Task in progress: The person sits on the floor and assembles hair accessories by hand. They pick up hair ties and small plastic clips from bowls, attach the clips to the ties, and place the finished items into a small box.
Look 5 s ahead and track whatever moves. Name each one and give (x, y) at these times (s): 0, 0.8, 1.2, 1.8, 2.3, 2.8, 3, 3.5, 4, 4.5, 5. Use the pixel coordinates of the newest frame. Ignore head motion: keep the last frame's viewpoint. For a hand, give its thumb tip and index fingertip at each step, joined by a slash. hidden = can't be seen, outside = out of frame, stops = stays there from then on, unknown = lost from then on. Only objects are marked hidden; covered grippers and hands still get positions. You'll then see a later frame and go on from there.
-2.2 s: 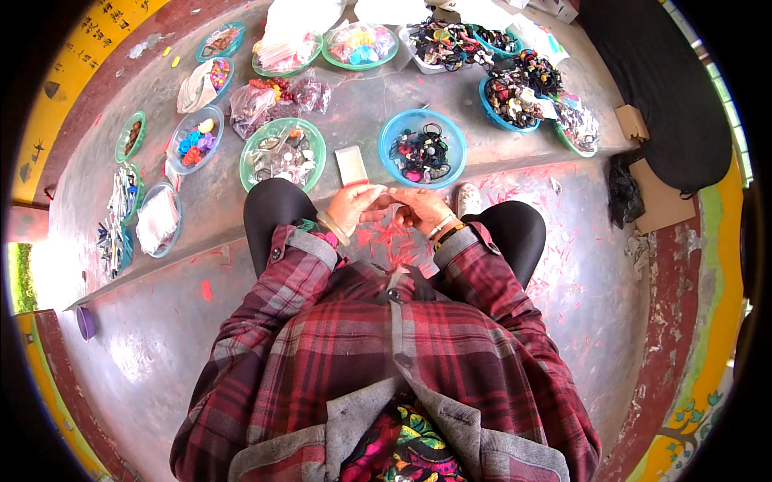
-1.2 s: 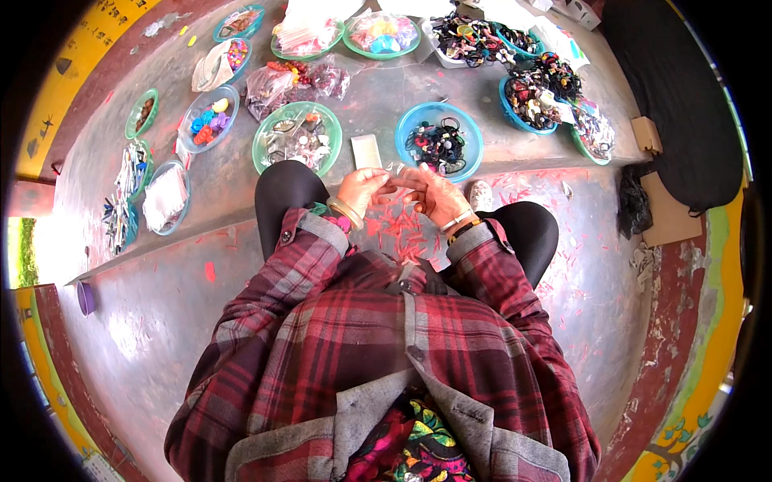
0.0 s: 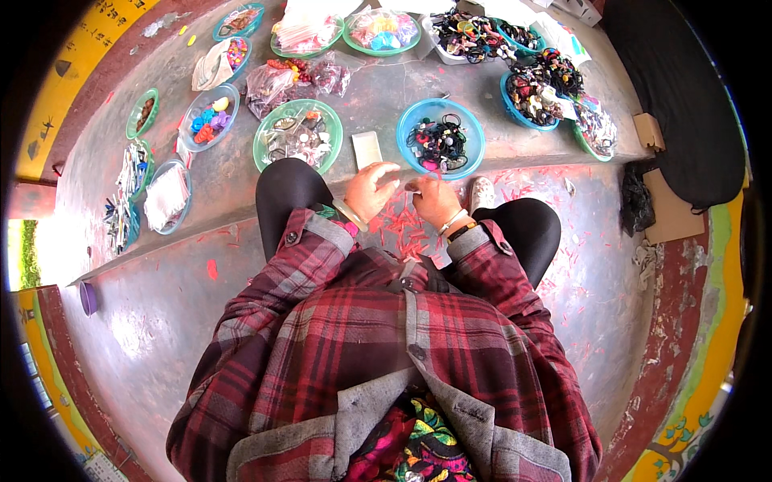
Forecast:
small clear plastic bag with red strip: (402, 183) (399, 185) (395, 182) (380, 181) (384, 183) (395, 189) stops
black hair tie with gold charm: hidden hidden hidden hidden hidden hidden hidden (456, 126) (463, 120) (453, 107) (485, 103)
left hand: (392, 183)/(396, 168) (396, 190)/(403, 178) (394, 182)/(399, 169) (386, 179)/(391, 180) (386, 184)/(389, 179) (394, 186)/(397, 187) (395, 191)/(397, 190) (394, 185)/(396, 184) stops
right hand: (416, 194)/(408, 185) (412, 194)/(408, 188) (409, 197)/(405, 175) (401, 206)/(389, 169) (455, 116)/(453, 120) (442, 135)/(448, 132) (447, 136)/(449, 133) (460, 128)/(458, 122) (473, 112)/(467, 110) (467, 104)/(467, 92) (494, 84)/(491, 75)

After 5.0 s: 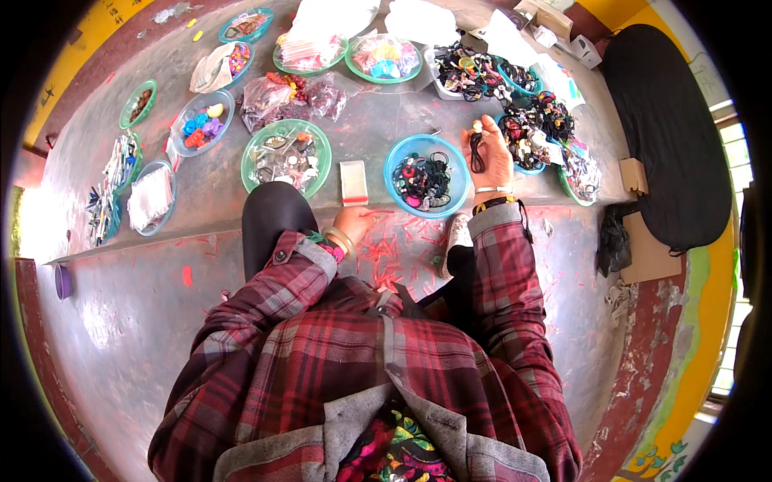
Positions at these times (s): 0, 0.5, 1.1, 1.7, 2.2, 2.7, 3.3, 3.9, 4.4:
black hair tie with gold charm: (476, 149) (417, 185) (395, 208) (392, 206) (386, 213) (387, 216) (392, 216) (390, 215) (388, 222)
left hand: (373, 218)/(376, 216) (372, 214)/(372, 216) (376, 213)/(373, 215) (375, 215)/(374, 215) (380, 215)/(376, 216) (380, 216)/(380, 216) (383, 211)/(388, 213) (377, 203)/(386, 205) (378, 204)/(386, 204)
right hand: (489, 132)/(487, 122) (420, 184)/(410, 173) (399, 209)/(389, 206) (398, 209)/(388, 204) (395, 211)/(386, 213) (396, 219)/(393, 219) (397, 214)/(389, 208) (408, 203)/(400, 193) (393, 213)/(387, 205)

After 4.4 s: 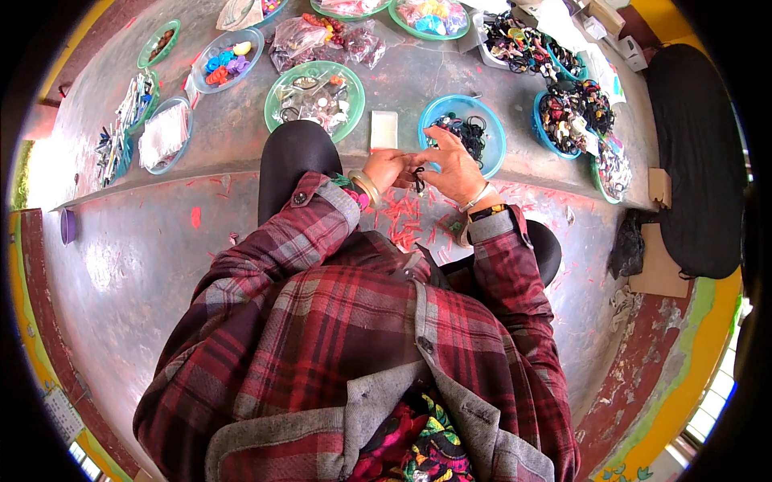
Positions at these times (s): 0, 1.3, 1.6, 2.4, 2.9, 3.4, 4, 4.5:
left hand: (409, 158)/(418, 160) (415, 163)/(425, 169) (401, 150)/(411, 154) (392, 147)/(404, 149) (396, 147)/(405, 150) (409, 151)/(415, 154) (398, 147)/(406, 150) (398, 150)/(402, 149)
right hand: (426, 170)/(420, 160) (418, 172)/(419, 168) (425, 155)/(430, 140) (423, 165)/(424, 160) (427, 159)/(427, 158) (435, 150)/(432, 153) (425, 155)/(423, 158) (427, 154)/(425, 159)

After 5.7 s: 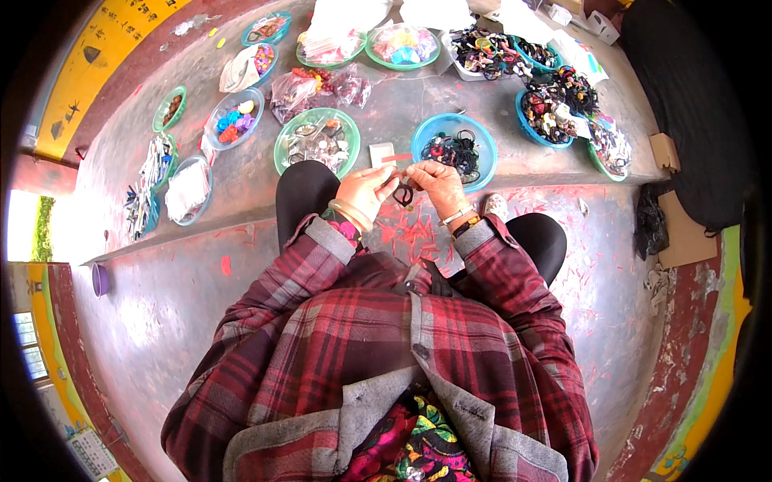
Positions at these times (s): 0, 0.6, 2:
black hair tie with gold charm: (404, 193) (391, 180) (402, 203)
left hand: (382, 167)/(393, 168) (361, 156)/(365, 155) (391, 171)/(401, 172)
right hand: (411, 169)/(407, 172) (408, 178)/(405, 184) (428, 160)/(429, 167)

